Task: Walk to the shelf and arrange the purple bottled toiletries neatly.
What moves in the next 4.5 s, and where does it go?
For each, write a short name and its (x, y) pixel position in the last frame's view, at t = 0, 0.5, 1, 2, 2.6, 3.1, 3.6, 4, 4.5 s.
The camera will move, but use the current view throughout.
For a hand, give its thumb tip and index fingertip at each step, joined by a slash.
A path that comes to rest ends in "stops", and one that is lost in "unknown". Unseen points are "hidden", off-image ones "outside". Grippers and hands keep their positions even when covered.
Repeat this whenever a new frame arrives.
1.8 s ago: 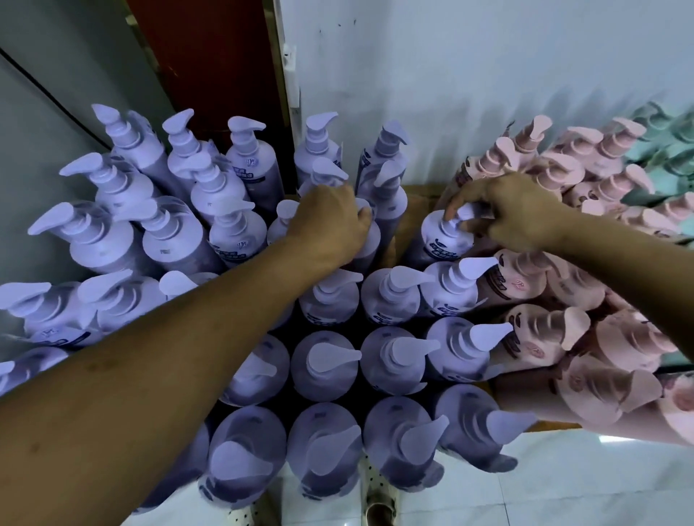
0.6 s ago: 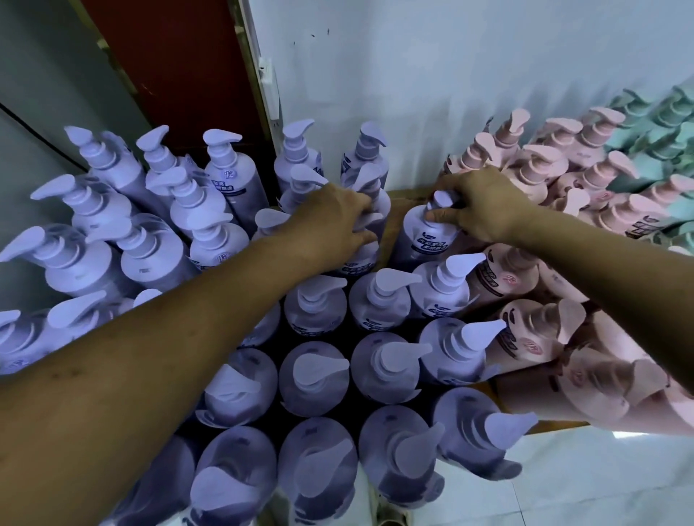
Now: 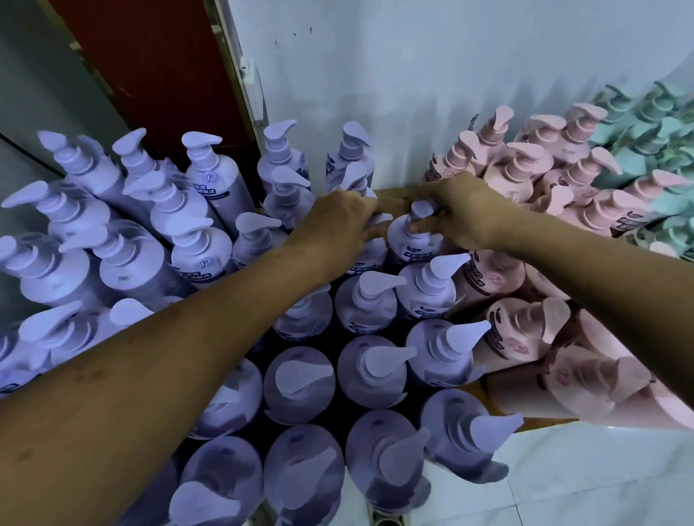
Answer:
purple pump bottle: (367, 249) (364, 252) (318, 250) stops
purple pump bottle: (414, 237) (408, 240) (379, 235) stops
purple pump bottle: (54, 274) (54, 274) (54, 274) (15, 287) (24, 288) (29, 286) (21, 295) (16, 296) (15, 296)
purple pump bottle: (132, 261) (132, 261) (123, 267) (104, 280) (97, 284) (96, 277) (92, 279) (86, 283) (85, 283)
left hand: (387, 216)/(373, 211) (384, 222)/(378, 212) (187, 196)/(201, 180) outside/(16, 231) outside (17, 262)/(29, 254) outside/(34, 254) outside/(32, 256) outside/(23, 262)
right hand: (409, 220)/(414, 206) (407, 225)/(420, 211) (369, 147)/(378, 147) (105, 255)/(81, 271) (83, 258)/(104, 251) (76, 258)/(74, 242) (71, 258)/(71, 240) (66, 266)/(62, 250) (76, 271)/(67, 253)

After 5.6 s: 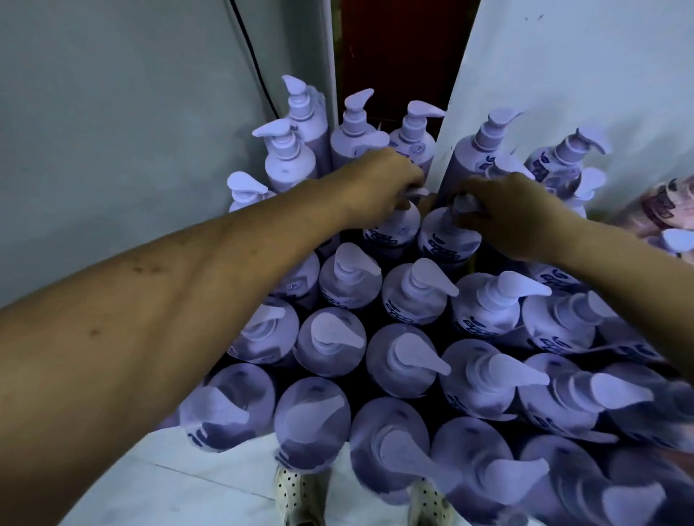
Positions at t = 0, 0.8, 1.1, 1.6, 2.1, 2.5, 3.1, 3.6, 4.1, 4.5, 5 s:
purple pump bottle: (391, 224) (376, 229) (376, 229) (372, 227) stops
purple pump bottle: (450, 234) (437, 231) (433, 236) (427, 237) (426, 237) (437, 237) stops
purple pump bottle: (499, 176) (499, 176) (499, 176) (499, 176) (499, 176) (499, 176) (485, 200) (491, 239) (491, 249) stops
left hand: (415, 193)/(399, 195) (390, 207)/(374, 205) (390, 207)/(373, 206) (385, 204)/(374, 204) (384, 203)/(373, 205) (448, 200)/(445, 187) (454, 236)/(444, 218) (448, 231)/(436, 215) (447, 233)/(436, 216) (450, 238)/(441, 221) (462, 231)/(472, 203)
right hand: (453, 211)/(454, 196) (450, 199)/(439, 189) (445, 207)/(432, 198) (433, 207)/(428, 196) (428, 212)/(423, 195) (557, 145)/(548, 147) (481, 181)/(495, 171) (496, 227)/(487, 212) (498, 241)/(483, 229) (497, 237)/(488, 223) (515, 236)/(505, 207)

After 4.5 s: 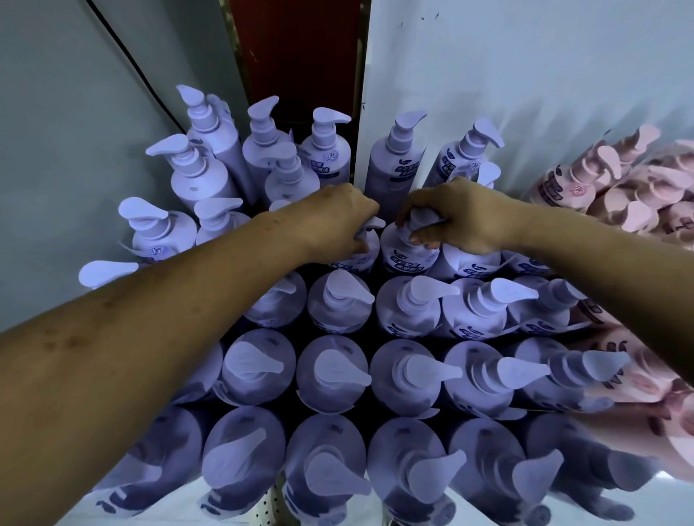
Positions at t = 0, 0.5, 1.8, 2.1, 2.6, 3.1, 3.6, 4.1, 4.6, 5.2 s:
purple pump bottle: (291, 182) (291, 182) (291, 182) (291, 182) (291, 182) (291, 182) (275, 184) (271, 179) (279, 187) (271, 189)
left hand: (368, 243)/(355, 228) (376, 237)/(383, 207) (471, 476)/(497, 462) (468, 474)/(497, 451) (410, 351)/(413, 303) (163, 146)/(162, 123) (172, 139)/(181, 137) (208, 154)/(188, 147) (195, 156)/(201, 138) (175, 162)/(179, 147)
right hand: (410, 238)/(401, 224) (422, 237)/(412, 209) (412, 242)/(403, 219) (422, 231)/(414, 211) (432, 204)/(432, 203) (302, 164)/(307, 151) (273, 177)/(260, 164) (266, 169)/(270, 144) (285, 168)/(276, 154) (267, 171)/(263, 157)

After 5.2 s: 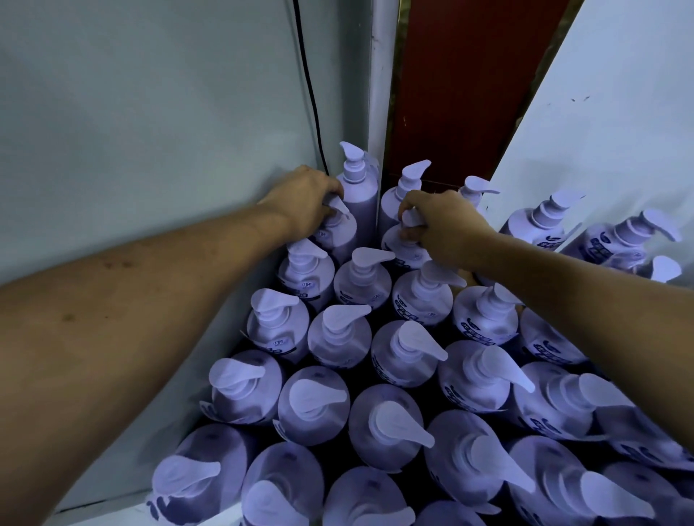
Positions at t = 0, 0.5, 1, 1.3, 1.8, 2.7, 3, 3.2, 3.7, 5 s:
purple pump bottle: (407, 244) (374, 236) (370, 235) (369, 234) (370, 234) (377, 227) stops
purple pump bottle: (468, 200) (468, 200) (468, 200) (468, 200) (468, 200) (468, 200) (456, 222) (468, 233) (503, 266) (483, 263)
purple pump bottle: (402, 203) (402, 203) (402, 203) (402, 203) (402, 203) (402, 203) (402, 203) (402, 203) (411, 207) (430, 248)
left hand: (331, 208)/(334, 194) (325, 204)/(319, 202) (324, 200)/(315, 198) (321, 202)/(314, 197) (324, 206)/(323, 204) (348, 168)/(364, 157) (385, 188)/(391, 186) (398, 180)/(408, 168) (424, 178)/(405, 180) (444, 233)/(440, 229)
right hand: (409, 228)/(406, 214) (375, 222)/(367, 213) (374, 218)/(365, 209) (368, 226)/(364, 203) (363, 220)/(368, 200) (452, 155)/(442, 144) (467, 190)/(459, 187) (479, 201)/(473, 196) (510, 228)/(508, 226) (480, 242)/(476, 230)

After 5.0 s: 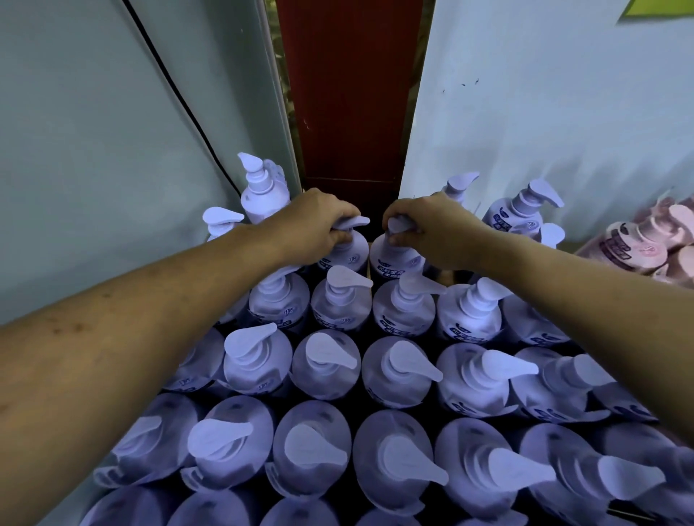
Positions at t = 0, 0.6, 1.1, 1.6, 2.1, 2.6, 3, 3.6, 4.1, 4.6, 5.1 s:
purple pump bottle: (539, 243) (539, 243) (539, 243) (545, 257) (548, 258) (589, 259) (586, 258) (578, 259) (569, 266) stops
purple pump bottle: (450, 197) (450, 197) (450, 197) (450, 197) (450, 197) (457, 218) (457, 219) (466, 260) stops
purple pump bottle: (513, 217) (513, 217) (513, 217) (513, 217) (513, 217) (513, 217) (513, 217) (513, 217) (513, 217) (498, 213) (357, 196)
left hand: (352, 232)/(350, 229) (409, 237)/(406, 212) (421, 247)/(407, 232) (450, 235)/(414, 235) (474, 196)/(458, 167) (472, 199)/(452, 187) (473, 201)/(458, 193) (482, 254)/(473, 237) (496, 251)/(483, 231) (365, 199)/(369, 194) (291, 212)/(286, 221)
right hand: (388, 236)/(384, 224) (408, 239)/(397, 208) (529, 199)/(537, 201) (541, 240)/(530, 229) (545, 242)/(545, 226) (606, 237)/(589, 235) (625, 239)/(594, 236) (618, 239)/(590, 235) (572, 210)/(563, 170) (508, 188)/(502, 183) (364, 167)/(352, 161)

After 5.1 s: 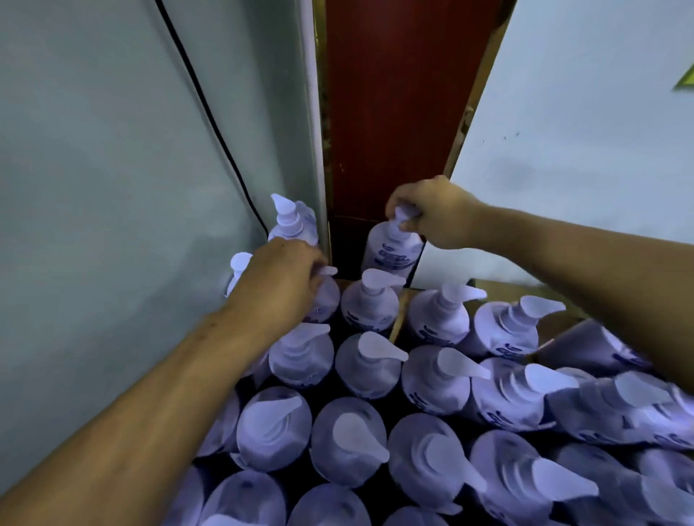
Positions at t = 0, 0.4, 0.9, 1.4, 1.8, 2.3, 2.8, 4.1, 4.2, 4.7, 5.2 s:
purple pump bottle: (599, 347) hidden hidden hidden hidden hidden hidden (619, 336) (620, 334) (596, 310) (427, 253)
purple pump bottle: (393, 247) (349, 257) (349, 258) (349, 258) (345, 259) (337, 254) (320, 251) (335, 244) stops
purple pump bottle: (293, 231) (293, 231) (293, 235) (291, 242) (281, 242) (273, 241) (268, 242) (284, 239) stops
left hand: (325, 266)/(318, 273) (322, 267)/(324, 269) (309, 201)/(275, 199) (292, 215)/(296, 197) (286, 215)/(275, 217) (273, 222)/(267, 222) (271, 230)/(265, 227) (338, 235)/(356, 228) (338, 232)/(355, 222) (399, 267)/(394, 262) (384, 284)/(379, 267)
right hand: (403, 219)/(391, 211) (350, 235)/(334, 228) (353, 238)/(340, 226) (351, 235)/(339, 225) (351, 239)/(332, 226) (335, 235)/(321, 221) (319, 236)/(308, 220) (674, 337)/(654, 308) (673, 324)/(655, 307) (627, 282)/(627, 267) (434, 221)/(444, 224)

